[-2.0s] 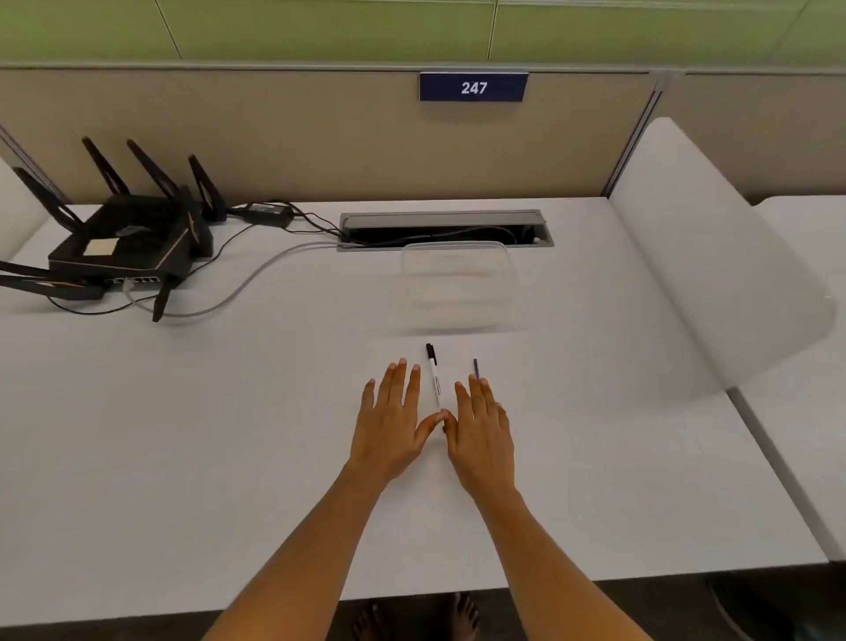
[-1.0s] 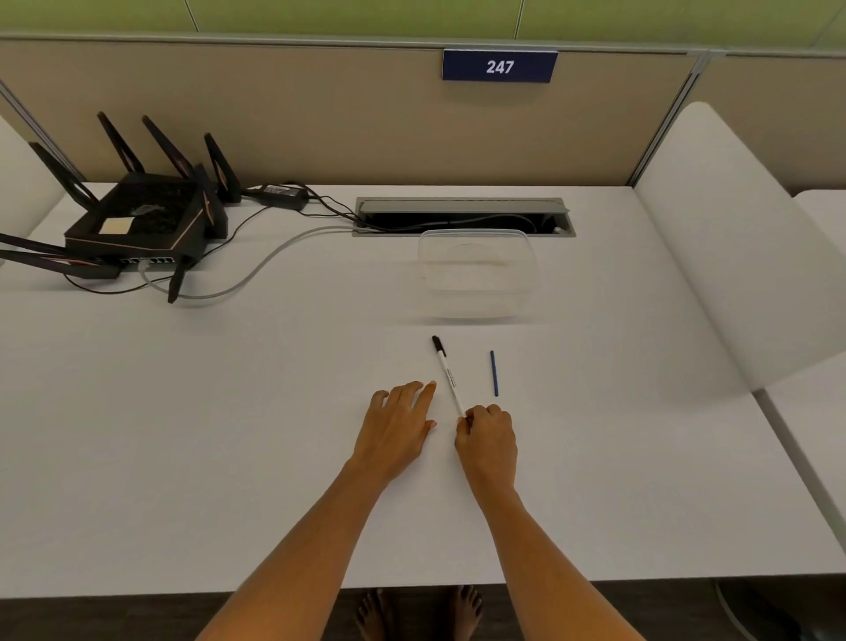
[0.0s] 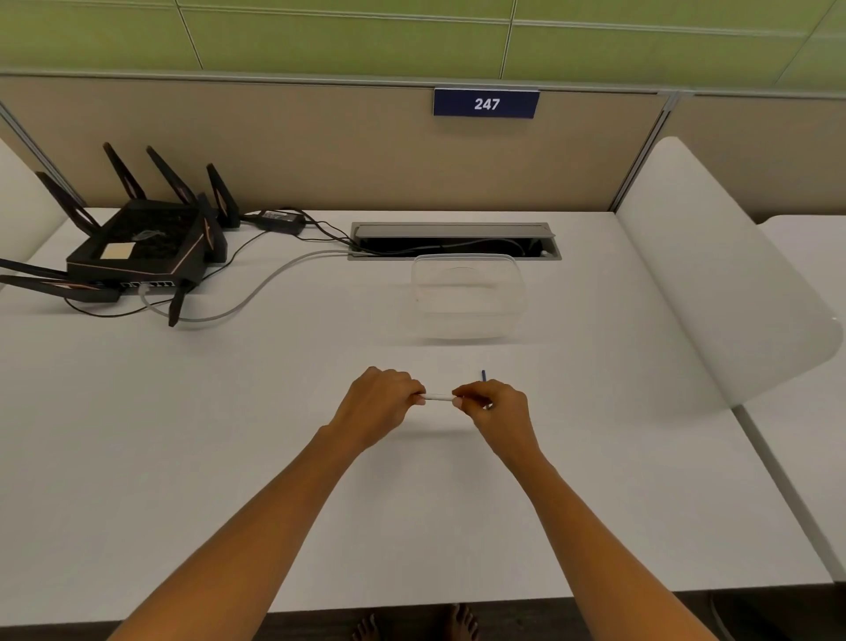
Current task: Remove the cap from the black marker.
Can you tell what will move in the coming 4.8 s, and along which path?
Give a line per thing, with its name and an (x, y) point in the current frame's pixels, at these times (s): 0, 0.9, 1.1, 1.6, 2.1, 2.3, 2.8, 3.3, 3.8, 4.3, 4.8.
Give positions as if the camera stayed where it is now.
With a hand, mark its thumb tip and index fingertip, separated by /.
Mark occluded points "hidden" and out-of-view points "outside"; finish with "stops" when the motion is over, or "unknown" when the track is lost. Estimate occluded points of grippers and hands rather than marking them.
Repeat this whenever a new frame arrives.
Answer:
white marker with black tip cover: (426, 397) (414, 371) (415, 366) (413, 359) (413, 361) (412, 358) (410, 348) (405, 344) stops
left hand: (424, 391)/(423, 389) (415, 366)/(418, 368) (414, 361)/(417, 367) (409, 355)/(416, 361) (408, 357)/(417, 363) (401, 354)/(415, 360) (407, 345)/(419, 351) (404, 342)/(410, 348) (399, 344)/(410, 348) (399, 338)/(409, 345) (400, 336)/(411, 343)
right hand: (457, 402)/(453, 396) (459, 370)/(458, 382) (463, 366)/(459, 377) (460, 360)/(454, 377) (455, 357)/(459, 386) (457, 352)/(462, 380) (464, 355)/(465, 360) (456, 349)/(454, 363) (452, 357)/(451, 353) (457, 349)/(452, 356) (455, 345)/(450, 361)

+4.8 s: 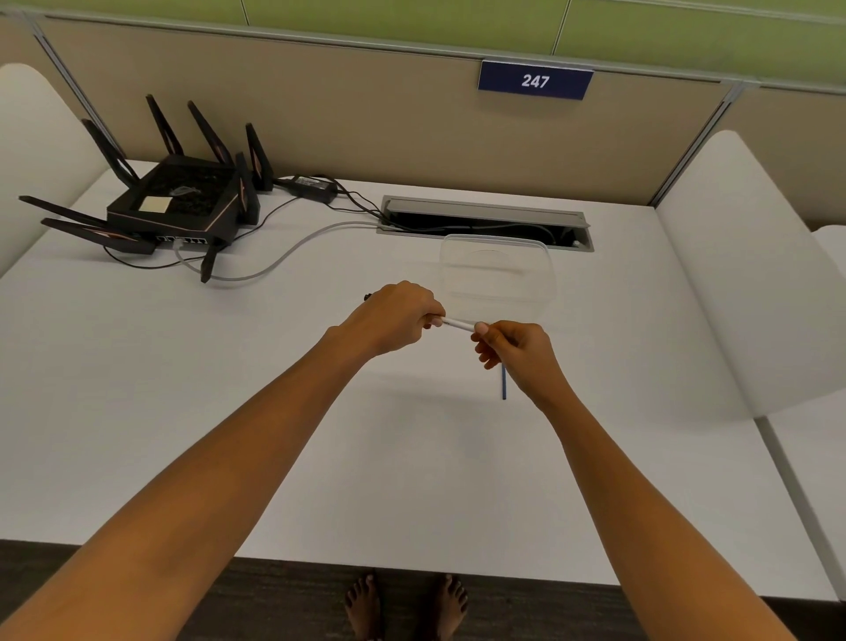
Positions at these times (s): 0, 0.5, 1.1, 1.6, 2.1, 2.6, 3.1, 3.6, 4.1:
right hand: (481, 326)/(475, 341) (478, 334)/(477, 332) (478, 332)/(473, 332) (478, 333)/(473, 332) (479, 332)/(475, 332) (478, 326)/(471, 327) (474, 324)/(469, 323) stops

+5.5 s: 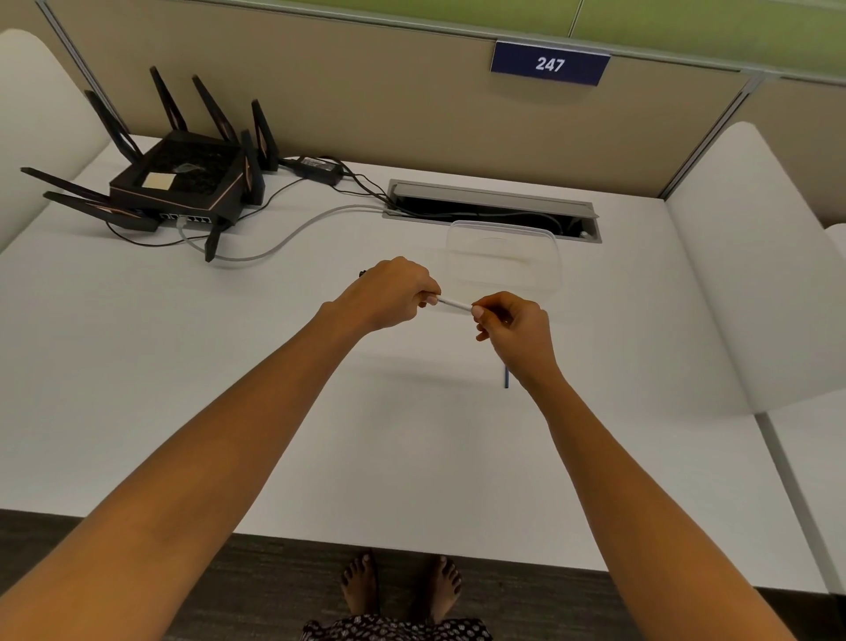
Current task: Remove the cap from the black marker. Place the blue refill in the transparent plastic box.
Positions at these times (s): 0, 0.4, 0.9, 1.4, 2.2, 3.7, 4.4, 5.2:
white marker with black tip cover: (428, 296) (432, 293) (426, 291) (421, 289) (380, 268) (412, 320) (451, 345) (480, 339)
black marker end cap: hidden hidden hidden (473, 306) (519, 289) (519, 409) stops
left hand: (420, 291)/(432, 299) (425, 288)/(436, 294) (421, 287)/(430, 293) (418, 286)/(427, 292) (383, 265)/(392, 272) (411, 319)/(418, 331) (447, 343)/(457, 353) (413, 388)/(394, 348)
right hand: (478, 307)/(473, 310) (486, 306)/(484, 303) (477, 305)/(476, 313) (477, 299)/(466, 316) (540, 295)/(534, 293) (532, 419)/(528, 413) (462, 352)/(464, 360) (478, 371)/(476, 365)

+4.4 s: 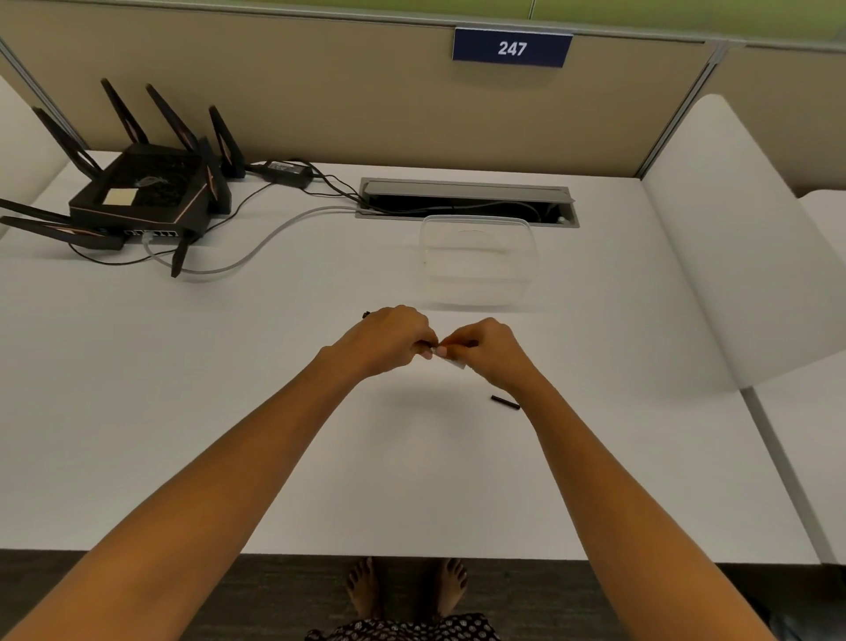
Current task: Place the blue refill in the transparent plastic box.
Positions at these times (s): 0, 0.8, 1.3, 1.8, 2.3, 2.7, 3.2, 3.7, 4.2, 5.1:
white marker with black tip cover: (426, 345) (456, 336) (447, 359) (458, 331) (462, 293) (452, 315) (429, 337) (409, 349) (373, 339) (359, 329)
blue refill: hidden hidden hidden (434, 362) (456, 376) (456, 376) (456, 376) (456, 376) (456, 376) (448, 357)
left hand: (422, 343)/(433, 352) (392, 391)/(371, 352) (386, 399)/(361, 369) (386, 398)/(361, 368) (385, 398)/(361, 368) (387, 398)/(361, 367) (404, 376)/(390, 355) (410, 348)/(412, 347) (370, 338)/(372, 337) (355, 328)/(358, 328)
right hand: (437, 351)/(440, 360) (457, 369)/(455, 363) (442, 373)/(439, 368) (452, 347)/(450, 341) (454, 323)/(451, 310) (457, 340)/(453, 328) (444, 358)/(441, 348) (436, 362)/(425, 354) (482, 366)/(474, 366) (457, 359)/(455, 362)

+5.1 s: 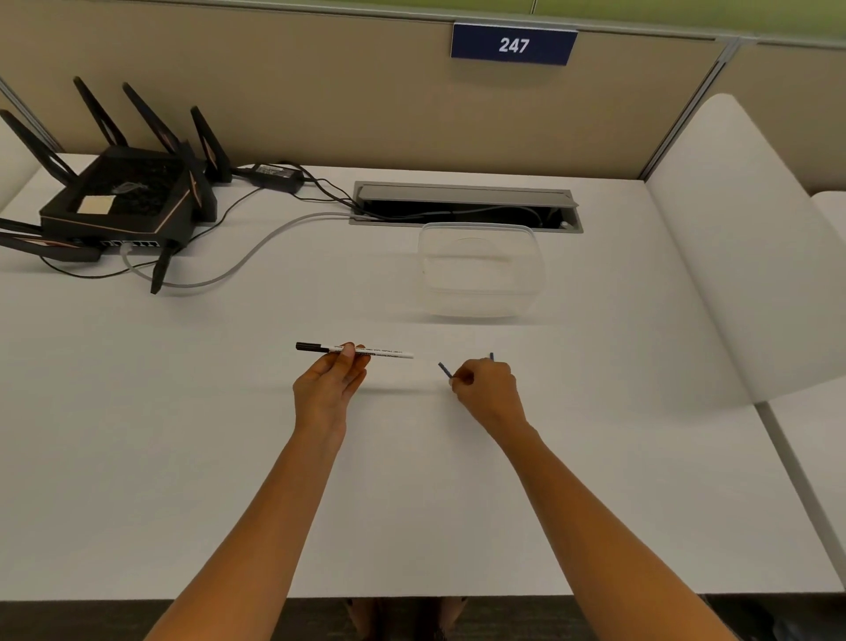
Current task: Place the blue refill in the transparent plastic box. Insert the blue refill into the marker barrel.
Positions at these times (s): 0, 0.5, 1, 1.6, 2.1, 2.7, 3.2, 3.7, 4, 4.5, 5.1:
white marker with black tip cover: (356, 350) (359, 333) (359, 320) (351, 318) (363, 314) (374, 337) (384, 342) (400, 342) (404, 343) (403, 343) (411, 340)
blue refill: (492, 357) (492, 357) (492, 357) (492, 357) (492, 357) (490, 374) (475, 336) (490, 314) (491, 313) (492, 318) (482, 325)
blue refill: (451, 377) (461, 281) (441, 272) (433, 282) stops
left hand: (351, 350)/(354, 348) (356, 332)/(359, 330) (354, 319)/(359, 318) (347, 317)/(352, 314) (360, 315)/(365, 312) (368, 336)/(374, 332) (377, 344)/(381, 339) (392, 344)/(397, 340) (396, 345)/(402, 341) (394, 347)/(399, 344) (403, 343)/(407, 340)
right hand: (460, 378)/(457, 381) (459, 272)/(462, 279) (440, 266)/(450, 269) (437, 269)/(445, 269) (481, 268)/(485, 276) (499, 367)/(507, 370) (482, 331)/(482, 322) (498, 312)/(499, 307) (498, 312)/(500, 305) (498, 315)/(500, 307) (472, 327)/(474, 320)

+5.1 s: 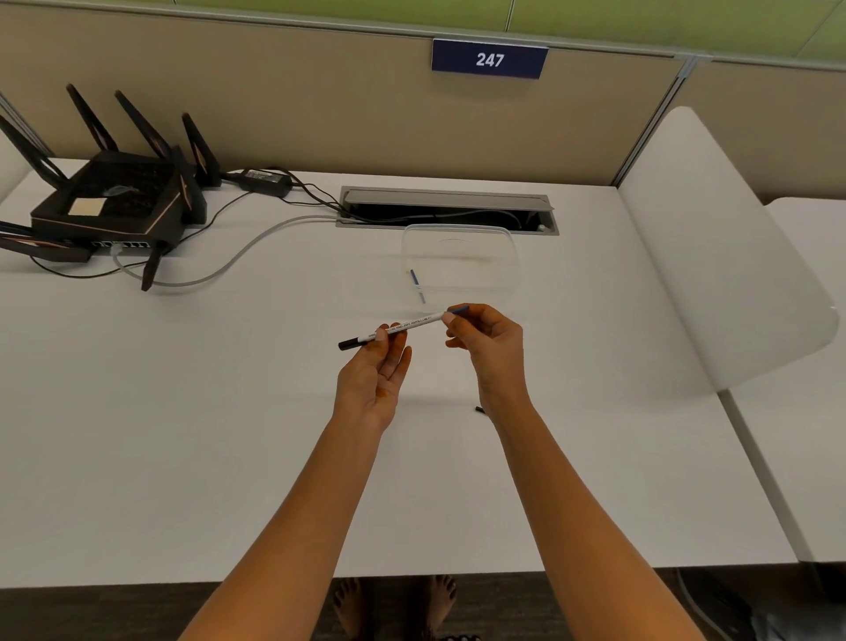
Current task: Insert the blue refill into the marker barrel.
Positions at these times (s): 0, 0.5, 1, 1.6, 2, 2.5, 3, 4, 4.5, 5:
white marker with black tip cover: (393, 330) (391, 331) (383, 341) (387, 348) (391, 340) (390, 337) (398, 334) (391, 326) stops
black marker end cap: (481, 411) (481, 411) (481, 411) (489, 400) (466, 340) (464, 335) (467, 333) (461, 325) stops
left hand: (385, 332)/(389, 330) (385, 334)/(389, 332) (378, 342)/(382, 340) (382, 349)/(385, 346) (385, 341)/(388, 337) (383, 339)/(388, 334) (391, 334)/(395, 328) (386, 327)/(390, 321) stops
right hand: (448, 316)/(450, 308) (455, 318)/(450, 309) (503, 399)/(502, 391) (501, 407)/(496, 402) (481, 351)/(478, 343) (481, 344)/(477, 336) (469, 339)/(463, 329) (471, 318)/(462, 330) (464, 330)/(459, 321) (458, 325)/(455, 321)

